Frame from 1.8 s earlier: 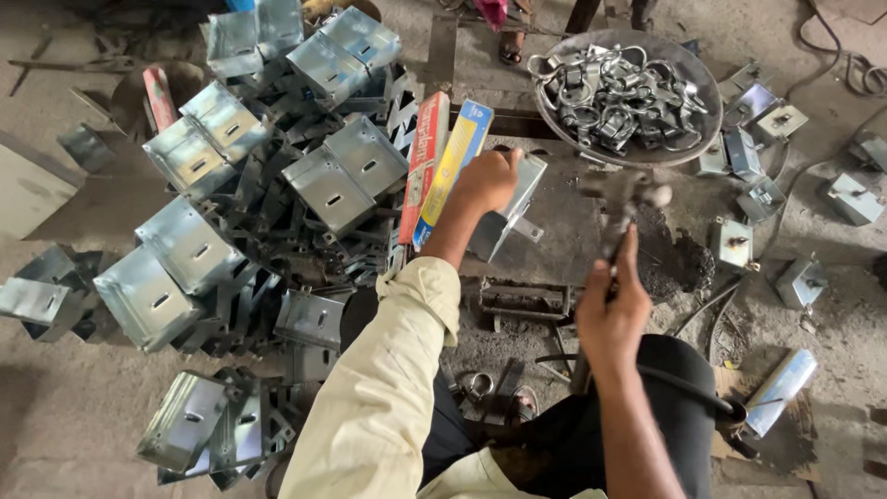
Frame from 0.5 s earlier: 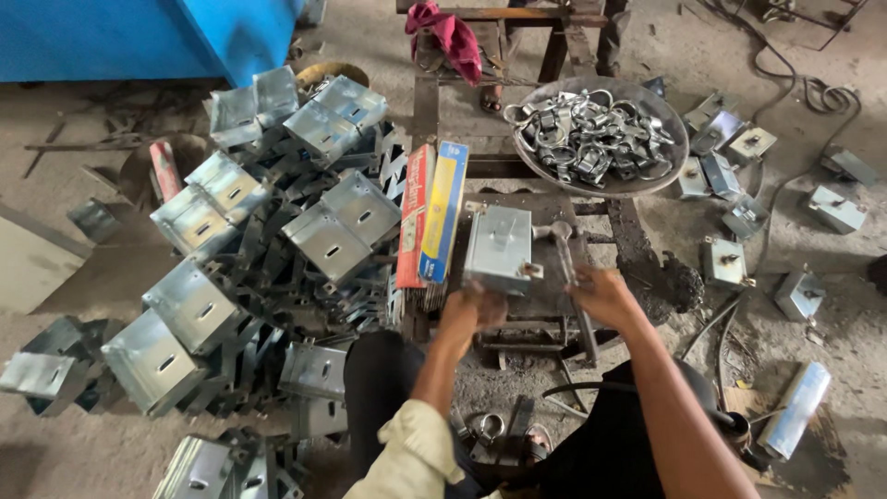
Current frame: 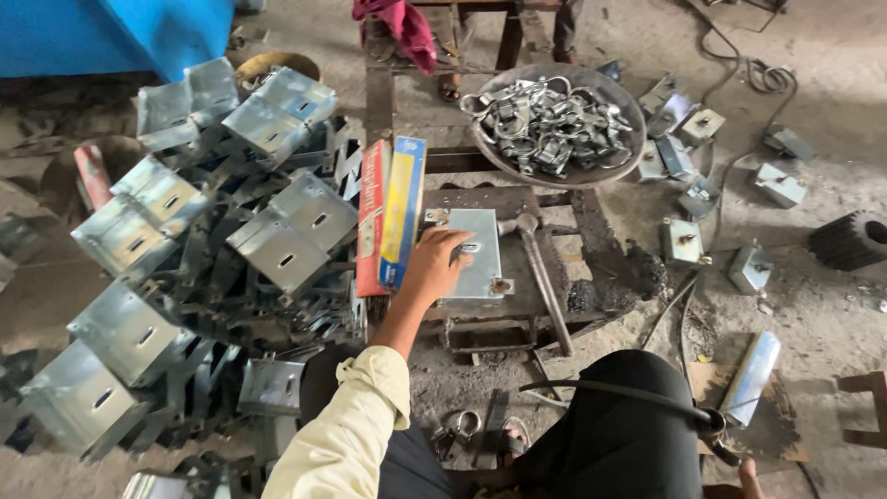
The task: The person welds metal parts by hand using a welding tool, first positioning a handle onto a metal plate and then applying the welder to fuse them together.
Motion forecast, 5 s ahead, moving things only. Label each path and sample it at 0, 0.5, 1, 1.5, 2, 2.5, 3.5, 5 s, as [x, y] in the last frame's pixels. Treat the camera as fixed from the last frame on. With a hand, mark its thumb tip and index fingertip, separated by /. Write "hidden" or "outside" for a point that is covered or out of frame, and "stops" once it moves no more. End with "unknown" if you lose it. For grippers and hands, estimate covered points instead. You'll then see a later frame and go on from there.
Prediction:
welding electrode holder with cable: [721, 441] [707, 405] [595, 318] [550, 307] [527, 292] [528, 292] [521, 289] [515, 294]
right hand: [767, 437]/[754, 454] [737, 399]/[708, 379] [621, 339]/[599, 321] [527, 336]/[556, 319] [496, 328]/[541, 306] [493, 324]/[535, 304] [486, 326]/[527, 301] [482, 329]/[533, 302]

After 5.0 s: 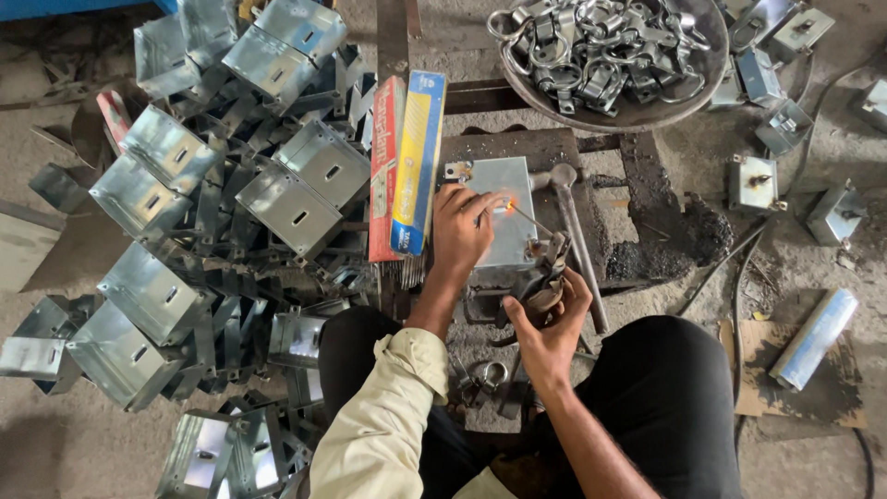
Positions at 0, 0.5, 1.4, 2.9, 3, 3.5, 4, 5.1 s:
galvanized metal latch box with ring handle: [500, 212] [500, 212] [500, 212] [510, 223] [509, 230] [482, 213] [536, 342] [528, 299]
welding electrode holder with cable: [543, 288] [543, 285] [545, 289] [767, 475] [769, 454] stops
left hand: [498, 203]/[497, 196] [496, 204]/[495, 198] [486, 210]/[496, 198] [529, 268]/[466, 240] [547, 280]/[465, 253] [510, 258]/[424, 226] [440, 341]/[538, 335] [470, 348]/[508, 317]
right hand: [508, 302]/[570, 271] [507, 301]/[569, 270] [508, 302]/[563, 271] [771, 431]/[759, 453] [807, 434]/[780, 452] [760, 431]/[752, 417] [552, 321]/[642, 262] [542, 365]/[552, 345]

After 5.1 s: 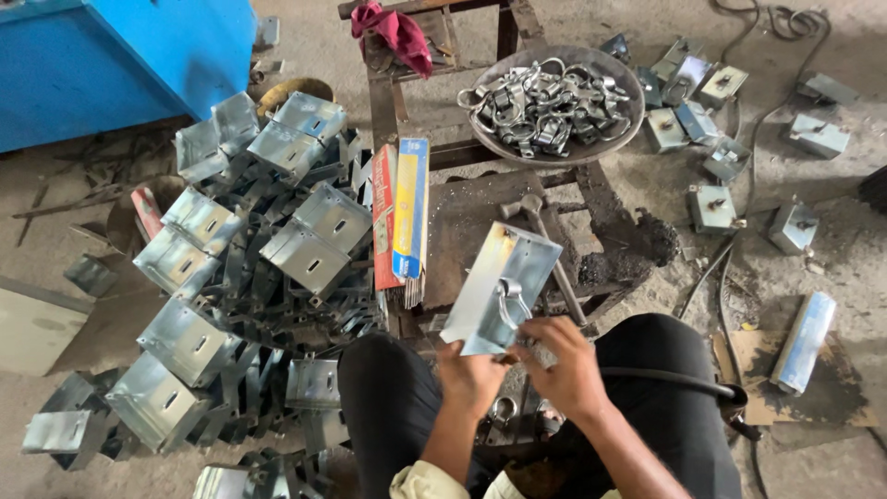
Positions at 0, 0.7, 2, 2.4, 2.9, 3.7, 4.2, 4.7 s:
galvanized metal latch box with ring handle: [502, 288] [506, 290] [469, 239] [485, 232] [489, 230] [494, 229] [489, 232] [483, 230]
ball-peen hammer: [552, 255] [552, 255] [551, 270] [556, 297] [564, 294] [547, 274] [536, 275] [539, 270]
left hand: [461, 338]/[492, 316] [462, 341]/[515, 333] [457, 193]/[449, 188] [483, 194]/[468, 178] [481, 195]/[460, 180] [493, 203]/[475, 173] [482, 202]/[474, 183] [481, 204]/[469, 179]
right hand: [523, 347]/[528, 327] [504, 372]/[507, 327] [569, 326]/[576, 313] [552, 330]/[552, 319] [578, 324]/[586, 286] [570, 300]/[570, 271] [562, 310]/[564, 279] [567, 302]/[567, 273]

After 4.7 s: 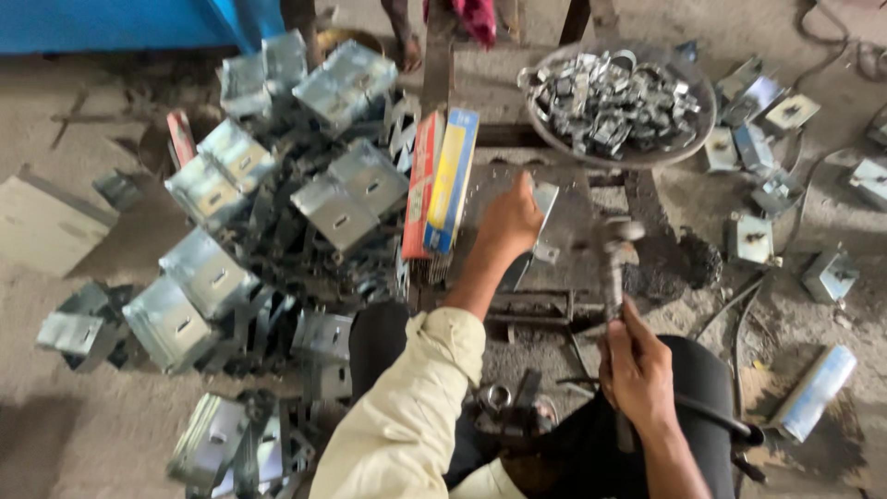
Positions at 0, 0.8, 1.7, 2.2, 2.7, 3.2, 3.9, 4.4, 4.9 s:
galvanized metal latch box with ring handle: [531, 233] [475, 239] [549, 312] [546, 316] [547, 319] [551, 306] [527, 245] [525, 252] [525, 252]
ball-peen hammer: [614, 305] [585, 240] stops
welding electrode holder with cable: [748, 456] [748, 456] [748, 456] [748, 456] [748, 456] [748, 456] [748, 456] [748, 456] [815, 398]
left hand: [534, 205]/[526, 176] [422, 214]/[432, 210] [524, 363]/[542, 336] [548, 388]/[541, 343] [536, 278]/[538, 239] [552, 373]/[564, 337] [462, 230]/[462, 231] [469, 288]/[465, 282] [501, 332]/[501, 322]
right hand: [611, 330]/[615, 298] [598, 300]/[597, 292] [567, 384]/[566, 368] [568, 384]/[564, 370] [569, 381]/[565, 373] [582, 376]/[594, 342] [618, 315]/[623, 303] [757, 417]/[754, 428] [825, 378]/[799, 369]

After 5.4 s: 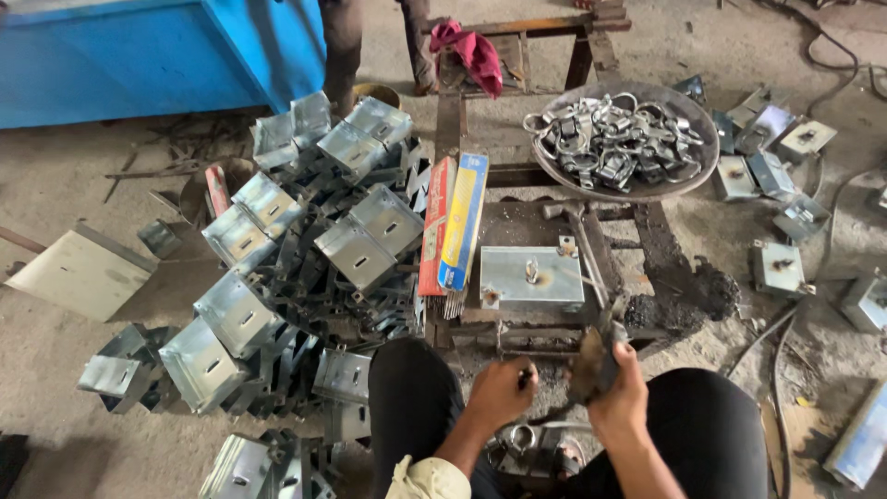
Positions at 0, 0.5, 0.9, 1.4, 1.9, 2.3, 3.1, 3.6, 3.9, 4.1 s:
welding electrode holder with cable: [599, 353] [571, 340] [570, 333] [571, 335] [574, 338] [573, 339] [573, 337] [574, 332] [572, 337] [599, 341]
left hand: [533, 383]/[533, 378] [534, 379]/[538, 367] [536, 393]/[536, 380] [522, 408]/[522, 391] [517, 413]/[519, 397] [515, 415]/[518, 402] [515, 418]/[513, 404] [513, 419]/[515, 401] [512, 421]/[514, 405] [515, 422]/[514, 410]
right hand: [617, 353]/[608, 338] [548, 348]/[598, 323] [541, 347]/[586, 320] [538, 351]/[584, 320] [540, 353]/[585, 321] [540, 353]/[586, 321] [543, 352]/[584, 322] [548, 352]/[582, 321] [549, 352]/[581, 321] [586, 345]/[613, 323]

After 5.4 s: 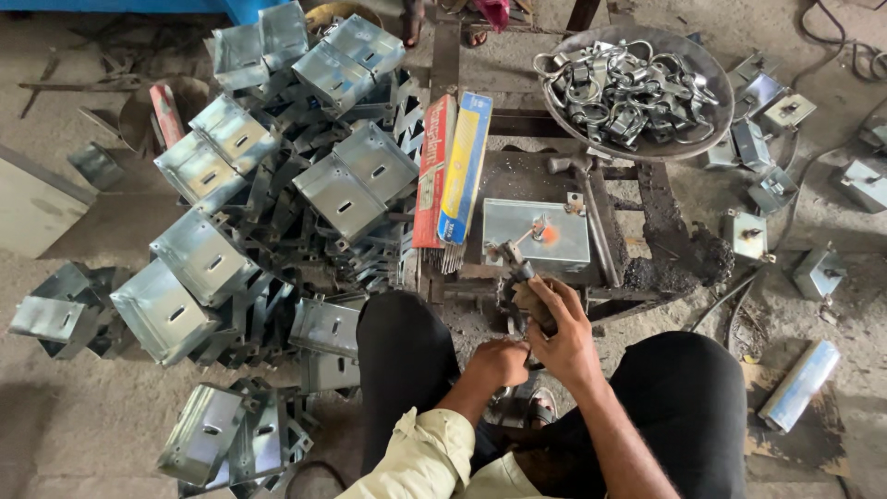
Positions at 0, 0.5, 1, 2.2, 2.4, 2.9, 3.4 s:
welding electrode holder with cable: [528, 291] [530, 290] [528, 290] [828, 418] [794, 451] [757, 455] [757, 455]
left hand: [518, 369]/[522, 354] [506, 366]/[508, 354] [507, 368]/[512, 355] [504, 329]/[514, 321] [476, 258]/[469, 245] [480, 284]/[475, 241] [461, 267]/[478, 187]
right hand: [534, 323]/[535, 279] [535, 323]/[536, 279] [533, 319]/[539, 275] [874, 427]/[841, 407] [828, 455]/[785, 431] [759, 392]/[760, 389] [598, 341]/[599, 321]

